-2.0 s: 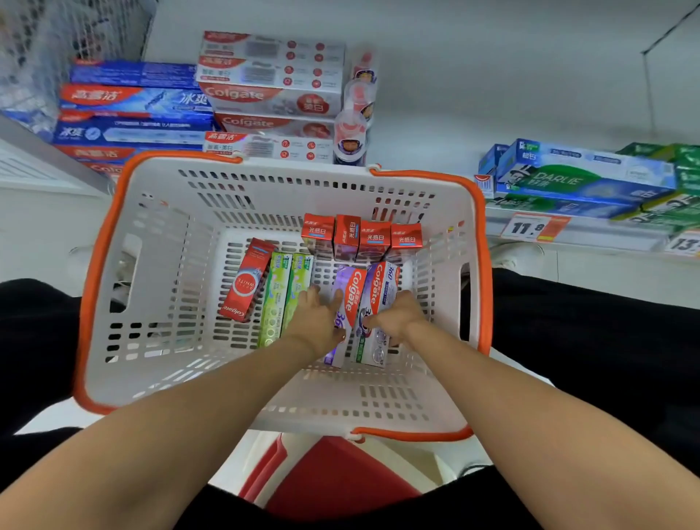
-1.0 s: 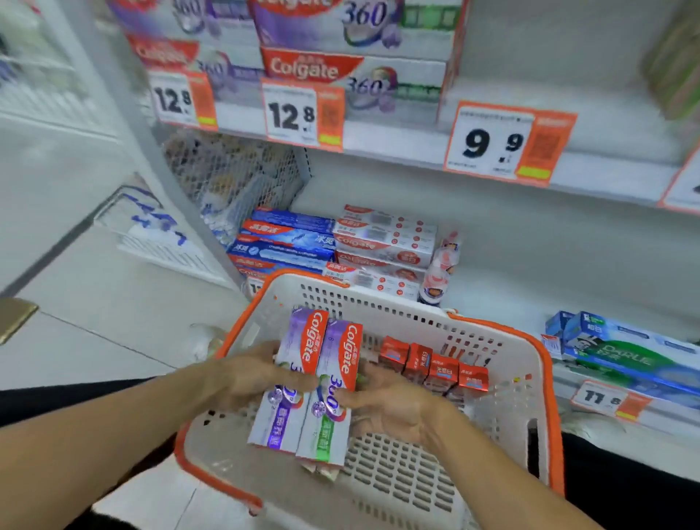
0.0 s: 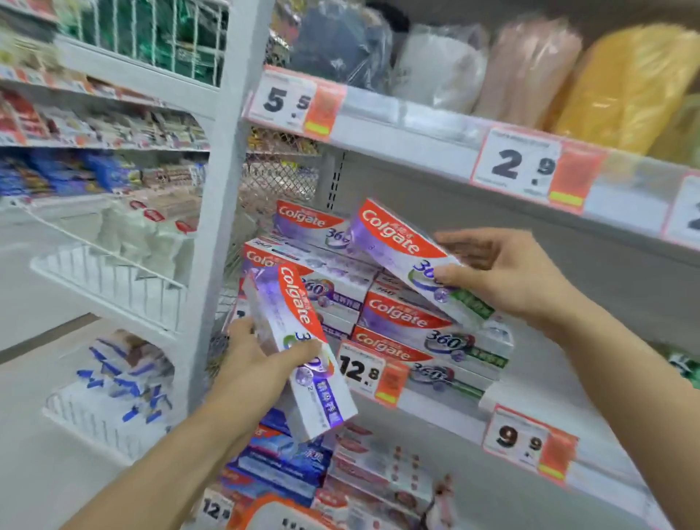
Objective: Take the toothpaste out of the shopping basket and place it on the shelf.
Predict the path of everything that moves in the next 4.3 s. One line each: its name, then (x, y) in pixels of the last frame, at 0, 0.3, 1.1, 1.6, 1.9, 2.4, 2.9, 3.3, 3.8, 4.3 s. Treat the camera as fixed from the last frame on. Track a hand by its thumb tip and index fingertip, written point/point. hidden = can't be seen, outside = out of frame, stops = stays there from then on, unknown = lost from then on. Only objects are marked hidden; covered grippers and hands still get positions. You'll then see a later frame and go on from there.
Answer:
Colgate 360 box with purple label: (301, 348) (300, 334) (326, 344) (278, 256) (302, 220) (306, 241) (310, 242) stops
Colgate 360 box with green label: (421, 263) (443, 288) stops
left hand: (331, 349)/(285, 324) (320, 332)/(296, 293) (344, 354)/(331, 295) (285, 257)/(265, 250) (303, 287)/(276, 252) (330, 281)/(292, 235) (335, 275)/(291, 240) (337, 277)/(295, 238) stops
right hand: (433, 277)/(432, 242) (462, 299)/(449, 266) (372, 310)/(352, 232) (311, 287)/(312, 253) (329, 229)/(328, 204) (329, 252)/(328, 228) (330, 228)/(338, 225) (345, 227)/(343, 213) (334, 226)/(325, 220) (343, 257)/(319, 220)

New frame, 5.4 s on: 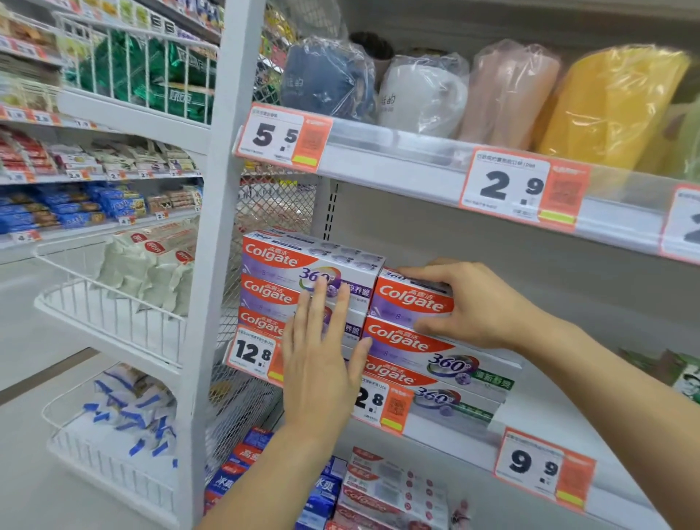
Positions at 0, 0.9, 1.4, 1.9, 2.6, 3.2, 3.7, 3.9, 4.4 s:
green Darlie toothpaste box: hidden outside outside outside outside outside (690, 484) outside outside
left hand: (366, 334)/(341, 286) outside outside outside outside outside outside/(678, 467) outside outside
right hand: (415, 323)/(389, 270) outside outside outside outside outside outside outside outside

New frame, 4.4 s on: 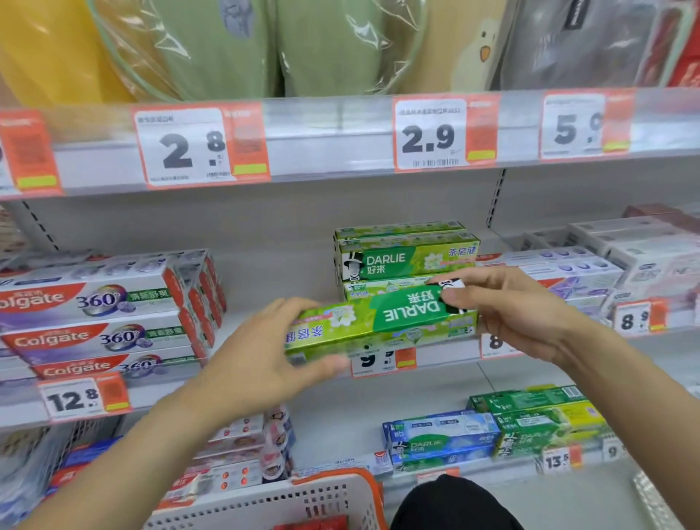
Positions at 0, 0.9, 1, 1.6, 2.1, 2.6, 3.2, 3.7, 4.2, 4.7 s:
green Darlie toothpaste box: (381, 321) (416, 251) (414, 252) (410, 270) (411, 274) (423, 271) stops
red Colgate Optic White box: outside outside outside outside outside outside outside outside outside (157, 461)
red Colgate Optic White box: outside outside outside outside outside outside outside outside (262, 506) (199, 281)
left hand: (352, 361)/(334, 317) (353, 301)/(303, 255) (359, 300)/(299, 251) (385, 296)/(363, 248) (379, 293)/(362, 245) (270, 416)/(270, 405) outside outside/(277, 528) (218, 465)/(234, 465) (147, 405)/(170, 396)
right hand: (442, 300)/(431, 297) (437, 255)/(414, 212) (435, 251)/(409, 214) (444, 300)/(420, 231) (444, 297)/(423, 231) (330, 385)/(324, 364) outside/(306, 521) outside/(302, 510) (267, 435)/(265, 416) (202, 240)/(206, 211)

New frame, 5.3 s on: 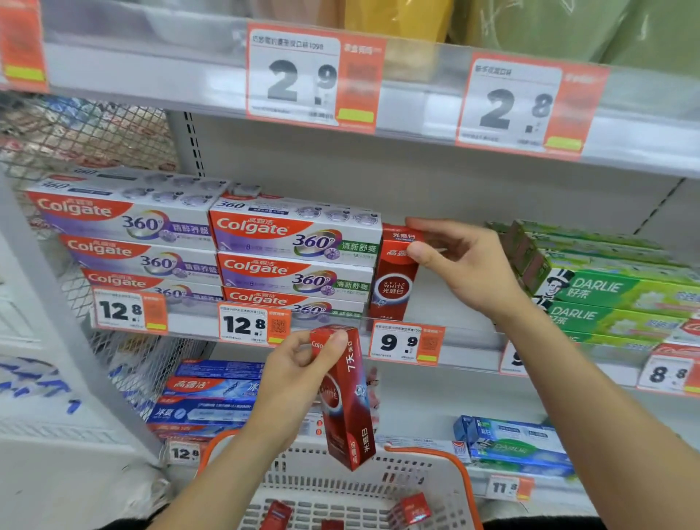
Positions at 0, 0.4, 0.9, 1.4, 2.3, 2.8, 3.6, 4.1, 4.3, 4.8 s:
red Colgate Optic White box: (345, 397) (347, 410) (388, 403) (437, 359) (518, 274) (433, 216) (401, 218) stops
left hand: (342, 341)/(337, 337) (357, 360)/(353, 352) (389, 423)/(381, 395) (434, 397)/(420, 353) (483, 319)/(456, 288) (385, 270)/(378, 221) (387, 279)/(385, 216) (403, 263)/(397, 189) (410, 253)/(397, 202) (342, 515)/(336, 507)
right hand: (411, 250)/(409, 220) (378, 375)/(385, 339) (393, 397)/(389, 370) (479, 336)/(466, 318) (530, 279)/(554, 233) (435, 210)/(465, 171) (411, 216)/(402, 199) (418, 210)/(412, 189) (456, 234)/(461, 218) (398, 507)/(400, 508)

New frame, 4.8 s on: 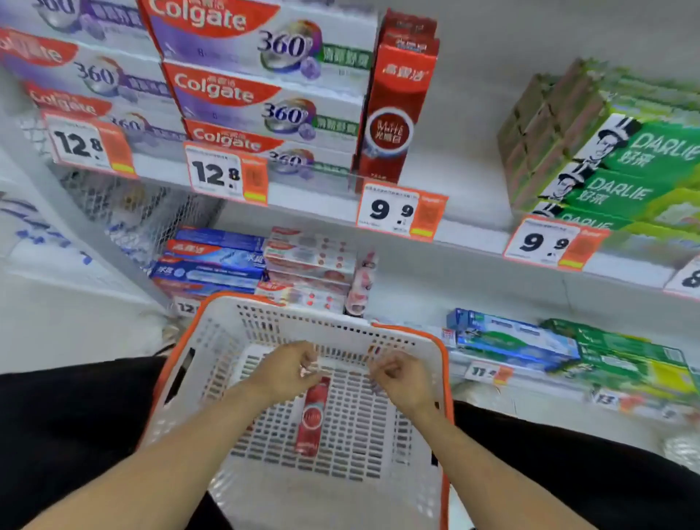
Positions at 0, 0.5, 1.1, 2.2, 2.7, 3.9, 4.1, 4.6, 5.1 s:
red Colgate Optic White box: (313, 415) (309, 401) (317, 401) (346, 291) (340, 291) (387, 308) (437, 283) (463, 250) (583, 171)
red Colgate Optic White box: hidden (381, 383) (380, 396) (501, 88) (471, 114) (438, 131) stops
left hand: (320, 375)/(315, 368) (329, 427)/(300, 412) (331, 418)/(320, 399) (376, 302)/(357, 273) (361, 302)/(350, 271) (379, 313)/(383, 280) (419, 314)/(419, 259) (387, 226)/(386, 239) (579, 124)/(559, 36)
right hand: (373, 376)/(375, 377) (388, 391)/(390, 363) (399, 393)/(398, 375) (547, 23)/outside (491, 49)/(512, 22) (517, 84)/(495, 120) (497, 156)/(445, 197) (529, 307)/(499, 235) (611, 146)/(690, 39)

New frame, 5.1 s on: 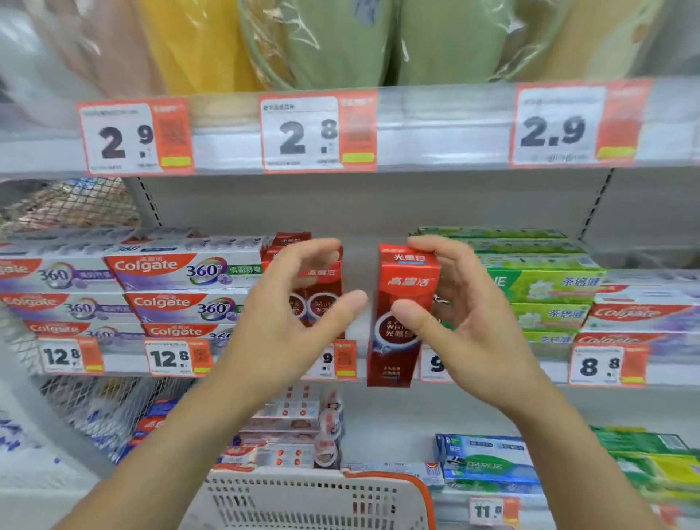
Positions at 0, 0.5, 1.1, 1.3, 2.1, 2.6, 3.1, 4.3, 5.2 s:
red Colgate Optic White box: outside outside outside outside outside outside outside (456, 270) (431, 316)
red Colgate Optic White box: (400, 317) (378, 270) (361, 296) stops
left hand: (363, 300)/(343, 251) (335, 289)/(321, 230) (326, 284)/(320, 224) (317, 285)/(321, 225) (234, 516)/(222, 519) outside outside (374, 288)/(353, 231) (359, 311)/(324, 260)
right hand: (393, 306)/(407, 244) (371, 261)/(384, 218) (355, 284)/(361, 244) (353, 286)/(361, 247) (262, 485)/(275, 488) outside (278, 503)/(295, 523) (518, 237)/(514, 216) (516, 280)/(489, 290)

